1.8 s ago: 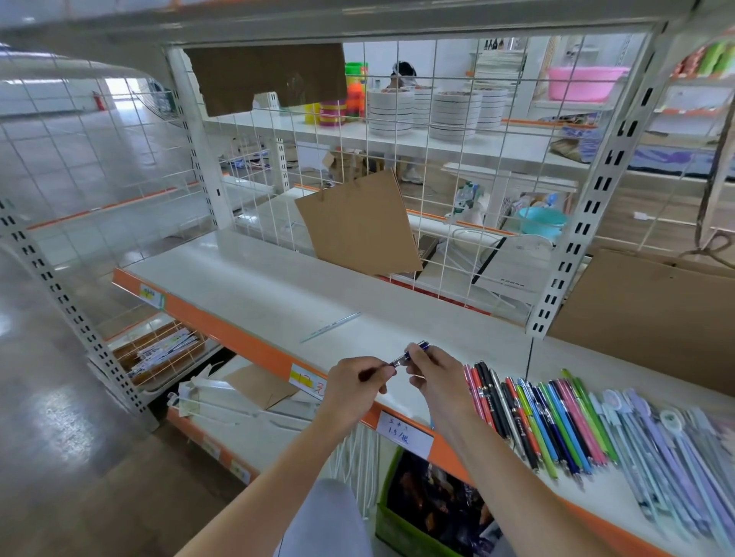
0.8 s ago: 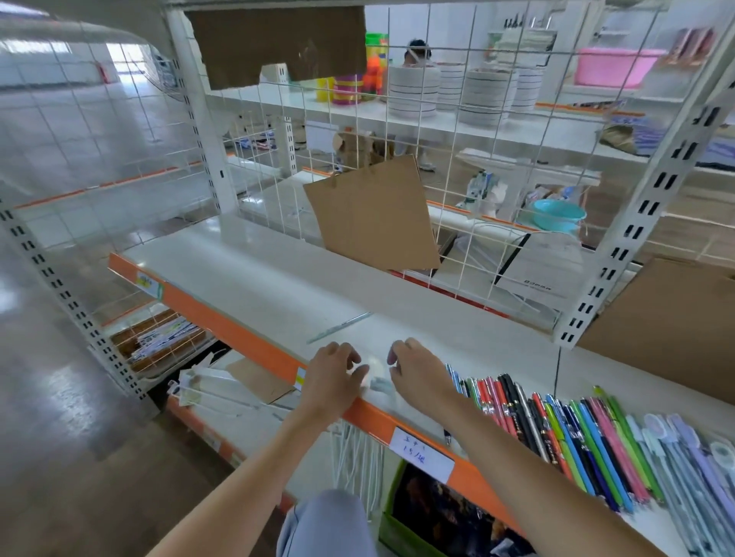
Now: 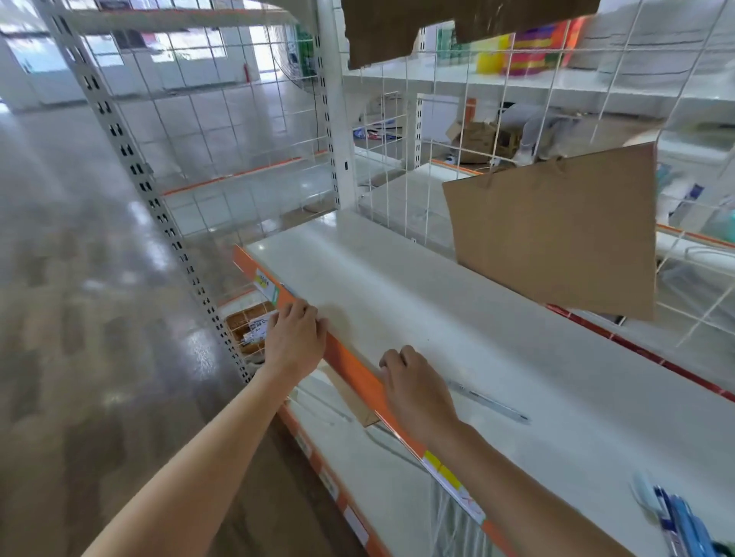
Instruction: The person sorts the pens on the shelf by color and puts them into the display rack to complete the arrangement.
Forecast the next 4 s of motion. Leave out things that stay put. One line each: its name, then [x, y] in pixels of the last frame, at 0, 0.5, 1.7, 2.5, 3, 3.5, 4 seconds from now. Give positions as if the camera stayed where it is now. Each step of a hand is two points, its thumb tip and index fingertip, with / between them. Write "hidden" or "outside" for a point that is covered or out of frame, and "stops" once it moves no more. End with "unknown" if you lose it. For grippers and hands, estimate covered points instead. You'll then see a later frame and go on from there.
thin pale blue-green pen: [486, 401] [486, 401] [593, 492] [607, 493] [601, 496] [646, 531] [667, 537]
thin lavender-blue pen: hidden [318, 295] [573, 467] [595, 485] [590, 491] [658, 541] [687, 550]
pale blue rounded pen cap: [644, 492] [644, 492] [695, 524] hidden hidden outside outside
left hand: [321, 312]/[315, 310] [339, 314]/[337, 315] [539, 464]/[551, 450] [566, 470]/[559, 465] [566, 485]/[559, 483] [635, 534]/[633, 543] [669, 542]/outside
right hand: [391, 398]/[389, 380] [387, 358]/[388, 360] outside/[689, 486] outside/[713, 540] [646, 545]/[649, 534] outside outside

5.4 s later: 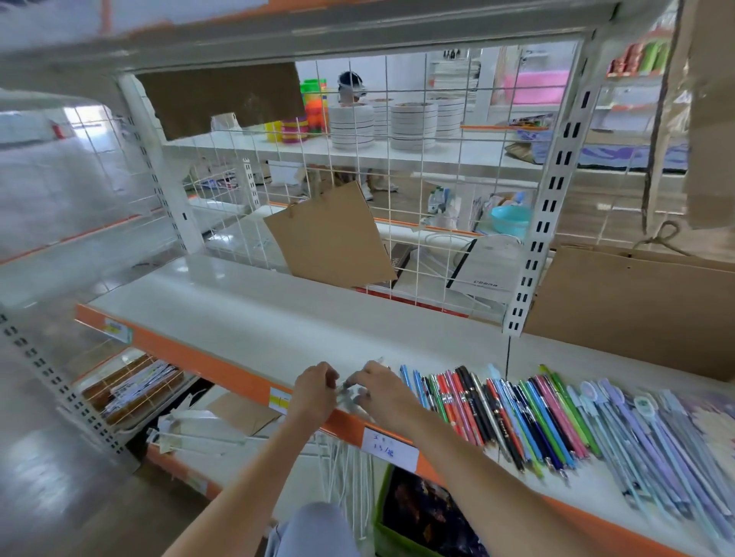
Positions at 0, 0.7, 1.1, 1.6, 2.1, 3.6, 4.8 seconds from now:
thin pale blue-green pen: hidden hidden [540, 403] [607, 438] [659, 451] hidden hidden
pale green pen cap: [355, 393] [468, 388] [604, 405] [664, 429] [729, 446] hidden hidden
left hand: [326, 382]/[332, 375] [410, 383]/[411, 390] [510, 402]/[509, 411] [578, 439]/[587, 467] [644, 455]/[644, 464] [639, 464]/[633, 444] [651, 472]/[651, 443]
right hand: [353, 393]/[344, 377] [466, 383]/[468, 382] [598, 402]/[596, 400] [635, 429]/[637, 423] [694, 434]/[703, 462] [653, 448]/[656, 433] [688, 449]/[692, 450]

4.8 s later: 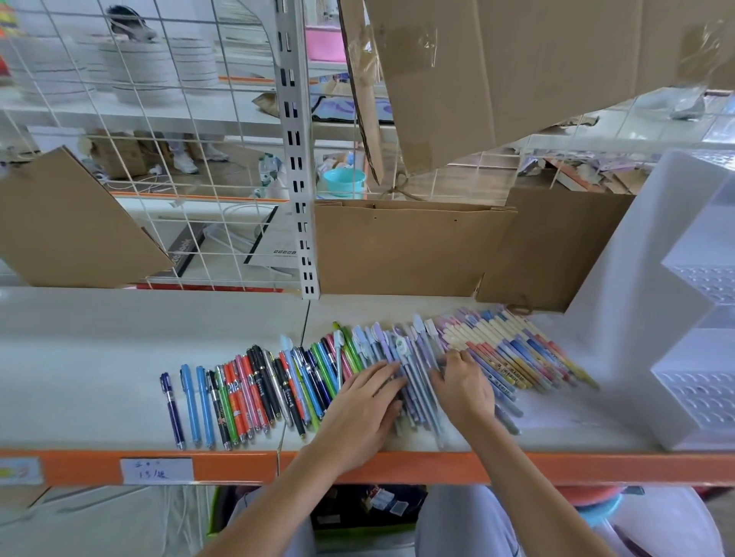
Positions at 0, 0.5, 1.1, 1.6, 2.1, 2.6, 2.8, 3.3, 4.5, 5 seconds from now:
thin lavender-blue pen: [297, 377] [297, 377] [297, 377] [297, 377] [294, 360] [310, 354] [315, 357] [334, 350] [332, 354] [270, 371]
pale blue rounded pen cap: [286, 342] [286, 342] [286, 342] [286, 342] [281, 333] [308, 314] [313, 314] [354, 333] hidden hidden
lavender pen with round pale top: hidden [398, 348] [318, 355] [250, 378] [255, 379] [294, 362] [303, 358] [329, 348] [327, 350] [269, 364]
left hand: [400, 395]/[407, 367] [390, 380]/[398, 357] [318, 346]/[332, 343] [254, 350]/[262, 353] [247, 358]/[267, 359] [293, 336]/[308, 336] [306, 334]/[320, 339] [345, 344]/[349, 362] [334, 347]/[338, 360] [278, 358]/[284, 367]
right hand: [436, 361]/[442, 361] [409, 358]/[400, 369] [329, 385]/[341, 384] [309, 384]/[318, 388] [306, 382]/[319, 397] [303, 393]/[324, 398] [305, 395]/[325, 400] [352, 322]/[348, 336] [346, 313]/[352, 339] [423, 293]/[414, 310]

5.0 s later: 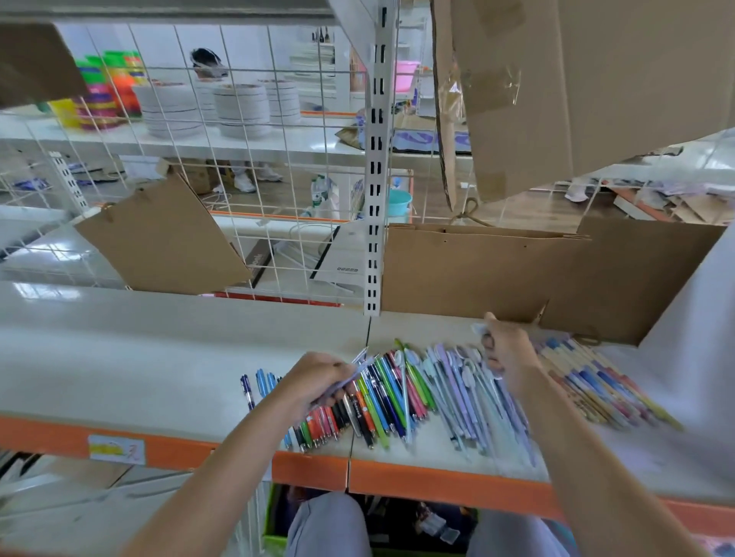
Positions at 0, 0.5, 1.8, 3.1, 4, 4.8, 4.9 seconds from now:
thin lavender-blue pen: [340, 381] [380, 382] hidden hidden hidden hidden hidden
lavender pen with round pale top: [342, 374] [383, 370] hidden hidden hidden hidden hidden
left hand: [351, 370]/[356, 379] [397, 366]/[398, 367] [412, 363]/[426, 380] [435, 372]/[445, 372] [431, 379]/[436, 386] [450, 391]/[449, 370] [459, 385]/[457, 366]
right hand: [488, 316]/[479, 332] [432, 329]/[426, 353] [501, 346]/[491, 348] [479, 350]/[475, 346] [445, 349]/[442, 365] [484, 387]/[492, 397] [489, 384]/[495, 390]

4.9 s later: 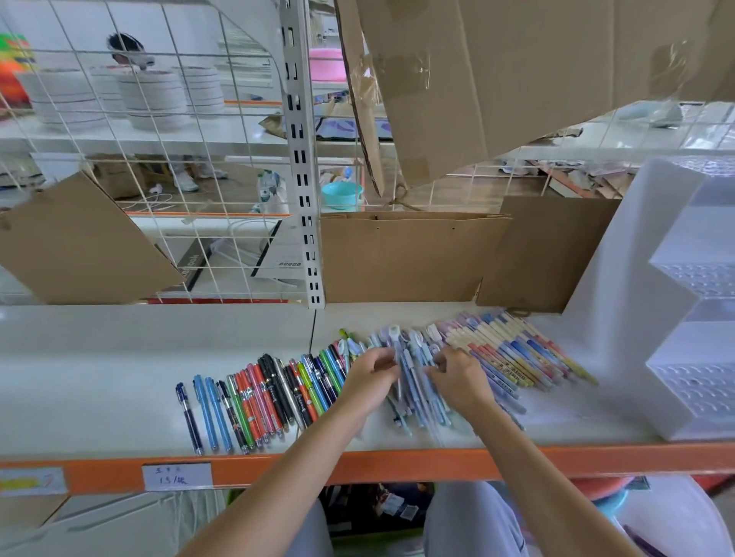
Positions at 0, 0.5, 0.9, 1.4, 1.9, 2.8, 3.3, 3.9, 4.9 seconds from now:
bunch of cream pens with colored tips: [535, 348] [535, 348] [535, 348] [535, 348] [535, 348] [507, 336] [568, 311] [595, 338] [584, 322]
left hand: [399, 367]/[398, 349] [392, 379]/[398, 365] [406, 392]/[409, 361] [401, 393]/[407, 362] [474, 368]/[471, 340] [471, 364]/[474, 348] [603, 324]/[584, 309] [597, 356]/[597, 340] [576, 360]/[576, 357]
right hand: [428, 363]/[435, 367] [438, 371]/[433, 382] [456, 379]/[451, 367] [450, 376]/[438, 365] [520, 360]/[507, 354] [514, 355]/[525, 354] [533, 359]/[545, 351] [602, 302]/[603, 282] [573, 297]/[579, 288]

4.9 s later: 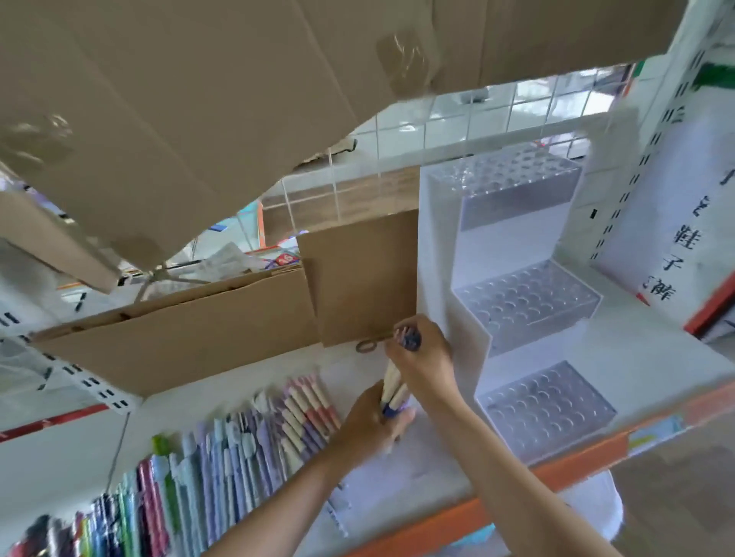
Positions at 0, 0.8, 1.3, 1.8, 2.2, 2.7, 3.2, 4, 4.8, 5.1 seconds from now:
bunch of cream pens with colored tips: [399, 377] [442, 117] [497, 108] [531, 74] [468, 96] [371, 96] [377, 88] [427, 56] [387, 75] [376, 73]
cream pen with purple tip: hidden hidden hidden [579, 60] [553, 70] [463, 68] [440, 106] stops
cream pen with purple tip: hidden hidden hidden hidden hidden hidden hidden [433, 78] [468, 83] [456, 109]
left hand: [411, 408]/[408, 407] [455, 222]/[472, 183] [521, 170]/[511, 174] [567, 126]/[563, 156] [496, 149]/[505, 174] [405, 145]/[410, 165] [405, 138]/[411, 163] [454, 122]/[462, 141] [420, 131]/[419, 162] [409, 138]/[409, 153]
right hand: [390, 343]/[393, 331] [417, 102]/[429, 56] [461, 90]/[486, 71] [525, 101]/[527, 121] [521, 119]/[539, 122] [458, 99]/[463, 104] [439, 144]/[447, 152] [467, 145]/[455, 152] [469, 88]/[472, 107] [458, 115]/[462, 131]

